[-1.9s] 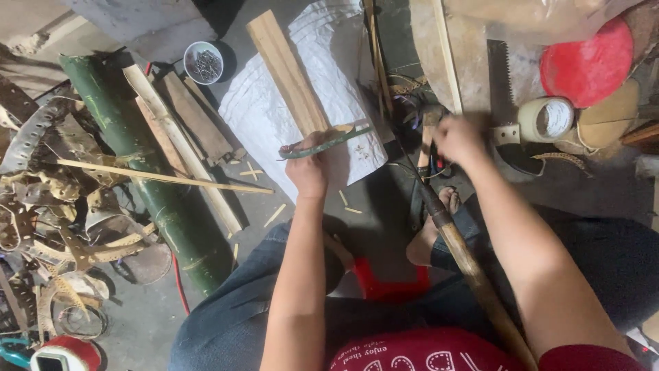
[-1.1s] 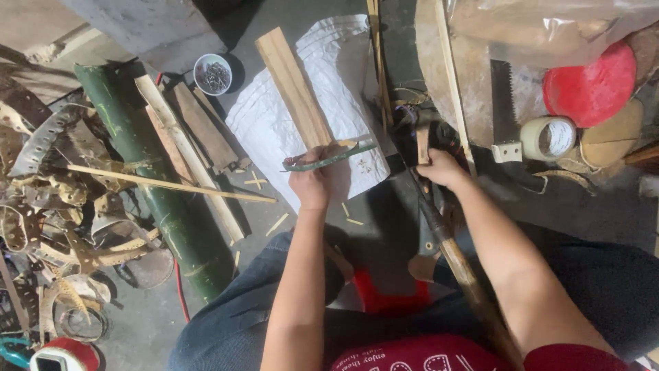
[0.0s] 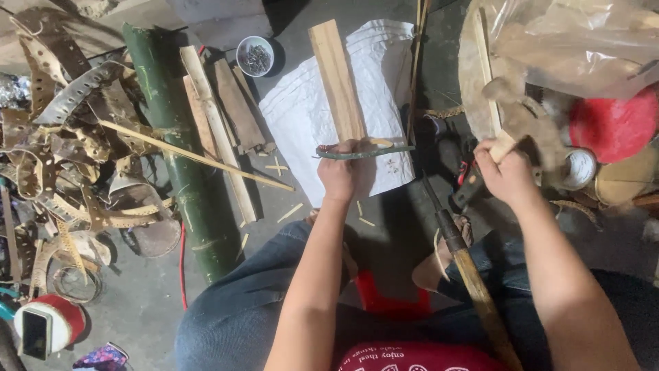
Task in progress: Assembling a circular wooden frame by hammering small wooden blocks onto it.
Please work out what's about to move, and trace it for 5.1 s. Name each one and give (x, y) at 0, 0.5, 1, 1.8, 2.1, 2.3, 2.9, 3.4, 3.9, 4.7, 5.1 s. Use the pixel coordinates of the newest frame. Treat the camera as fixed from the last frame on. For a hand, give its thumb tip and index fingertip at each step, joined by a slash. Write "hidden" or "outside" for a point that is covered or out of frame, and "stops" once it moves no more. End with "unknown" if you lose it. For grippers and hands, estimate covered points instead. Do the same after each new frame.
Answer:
claw hammer with wooden handle: (509, 138) (409, 207) (401, 173) (398, 165) stops
bent bamboo hoop: (364, 154) (368, 150) (373, 140) (374, 133) (373, 132) (374, 135) (373, 135) (371, 132) stops
right hand: (475, 152)/(474, 156) (421, 228)/(424, 216) (405, 192)/(419, 186) (401, 188)/(416, 179) stops

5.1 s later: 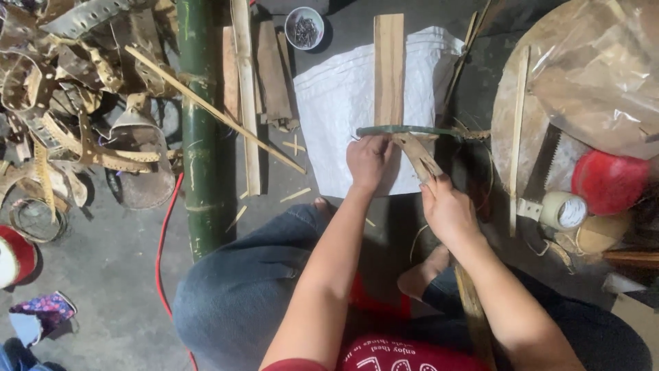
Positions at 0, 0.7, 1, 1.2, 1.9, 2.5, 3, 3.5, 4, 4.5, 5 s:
right hand: (423, 188)/(436, 184) (420, 185)/(432, 187) (419, 185)/(430, 187) (421, 186)/(434, 185) (418, 186)/(430, 189) (420, 184)/(430, 188) (420, 186)/(430, 187) (421, 187)/(432, 184) (422, 185)/(433, 186) (422, 183)/(434, 184) (432, 200)/(444, 202)

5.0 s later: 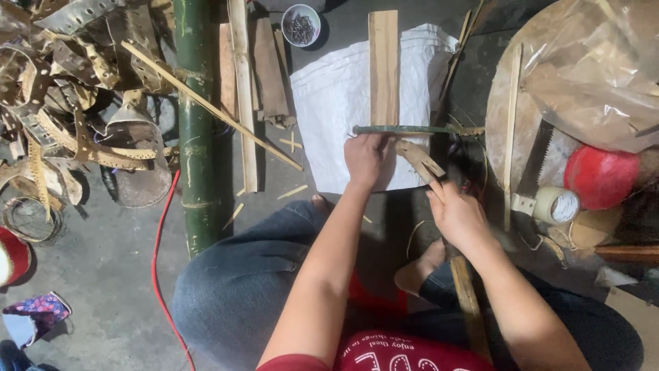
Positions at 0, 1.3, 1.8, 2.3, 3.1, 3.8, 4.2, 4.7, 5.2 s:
claw hammer with wooden handle: (426, 172) (451, 150) stops
bent bamboo hoop: (403, 129) (407, 149) (408, 153) (391, 174) (402, 205) (413, 216) (436, 225) (477, 250) (498, 256)
flat wooden plank: (384, 72) (450, 199) (421, 226) (405, 237) (417, 264) (429, 275) (436, 270) (463, 236) (469, 235)
left hand: (385, 134)/(386, 138) (404, 203)/(401, 200) (392, 210)/(394, 212) (389, 286)/(386, 206) (407, 338)/(393, 270) (408, 345)/(388, 297) outside/(329, 327) (334, 328)/(320, 255) (399, 341)/(388, 257)
right hand: (428, 197)/(440, 199) (472, 144)/(471, 141) (434, 256)/(436, 208) (410, 247)/(410, 246) (413, 266)/(414, 268) (424, 277)/(404, 263) (439, 308)/(425, 269) (464, 296)/(439, 253) (464, 292)/(444, 255)

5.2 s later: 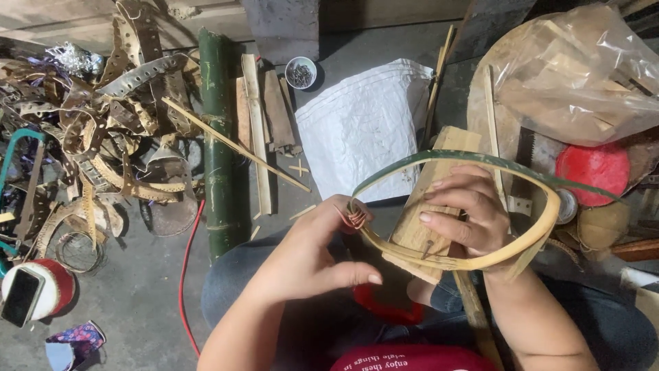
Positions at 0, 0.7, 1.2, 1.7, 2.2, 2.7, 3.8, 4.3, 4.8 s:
claw hammer with wooden handle: (443, 161) (443, 161) (443, 161) (443, 161) (444, 170) (459, 165) (406, 179) stops
bent bamboo hoop: (453, 210) (401, 172) (367, 146) (371, 155) (369, 163) (376, 159) (389, 150) stops
flat wooden plank: (435, 202) (427, 141) (401, 118) (394, 113) stops
left hand: (379, 280)/(366, 219) (359, 177)/(355, 171) (353, 149)/(348, 145) (356, 152)/(348, 148) (356, 161)/(353, 158) (364, 161)/(357, 155) stops
right hand: (436, 248)/(418, 223) (403, 180)/(394, 166) (366, 143)/(369, 135) (434, 177)/(433, 167) (447, 197)/(454, 189) (466, 192)/(472, 186) (413, 205)/(427, 201) stops

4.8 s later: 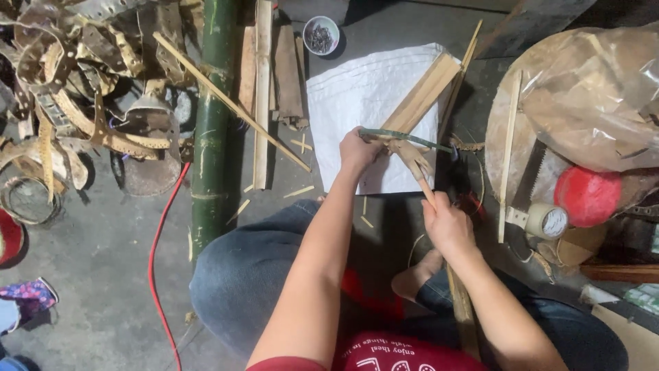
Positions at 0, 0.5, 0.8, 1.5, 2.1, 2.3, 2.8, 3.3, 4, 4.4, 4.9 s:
claw hammer with wooden handle: (417, 170) (418, 170) (418, 169) (418, 170) (419, 169) (424, 170) (423, 170) (487, 179) (468, 155) (640, 188) (640, 188)
bent bamboo hoop: (404, 137) (403, 137) (403, 135) (404, 136) (404, 134) (404, 133) (405, 131) (410, 134) (425, 97) (465, 110) (487, 125)
flat wooden plank: (419, 100) (419, 100) (419, 100) (419, 100) (419, 100) (419, 100) (419, 100) (418, 103) (417, 159) (458, 179) (464, 198)
left hand: (380, 144)/(373, 138) (377, 146)/(371, 138) (377, 146)/(370, 138) (380, 145)/(373, 136) (379, 145)/(373, 138) (380, 144)/(372, 137) (380, 144)/(373, 136) (385, 141)/(382, 137) (406, 120)/(398, 133) (444, 155)/(440, 164) (452, 167)/(450, 184)
right hand: (422, 205)/(434, 205) (424, 203)/(435, 204) (425, 199)/(436, 203) (421, 199)/(433, 203) (420, 198)/(427, 203) (427, 199)/(437, 203) (428, 197)/(437, 201) (486, 206)/(490, 201) (459, 184)/(469, 179) (517, 210)/(537, 183) (485, 209)/(461, 175)

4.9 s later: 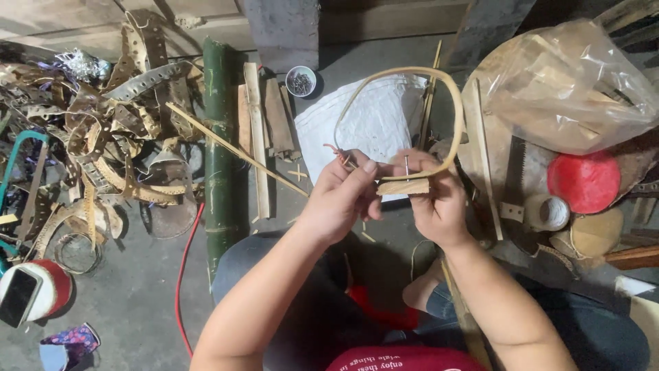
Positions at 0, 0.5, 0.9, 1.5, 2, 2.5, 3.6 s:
bent bamboo hoop: (398, 124) (398, 123) (399, 127) (376, 120) (382, 121) (392, 128) (384, 99)
flat wooden plank: (404, 187) (403, 185) (402, 182) (383, 159) (367, 165) (376, 171) hidden
left hand: (375, 160)/(380, 174) (378, 165)/(381, 174) (355, 165)/(352, 171) (373, 160)/(381, 148) (358, 153)/(372, 148) (376, 165)/(383, 157) (367, 148)/(372, 132)
right hand: (413, 191)/(400, 169) (413, 184)/(407, 168) (409, 182)/(409, 168) (376, 162)/(378, 156) (438, 164)/(434, 162) (398, 168)/(401, 162) (382, 153)/(389, 136)

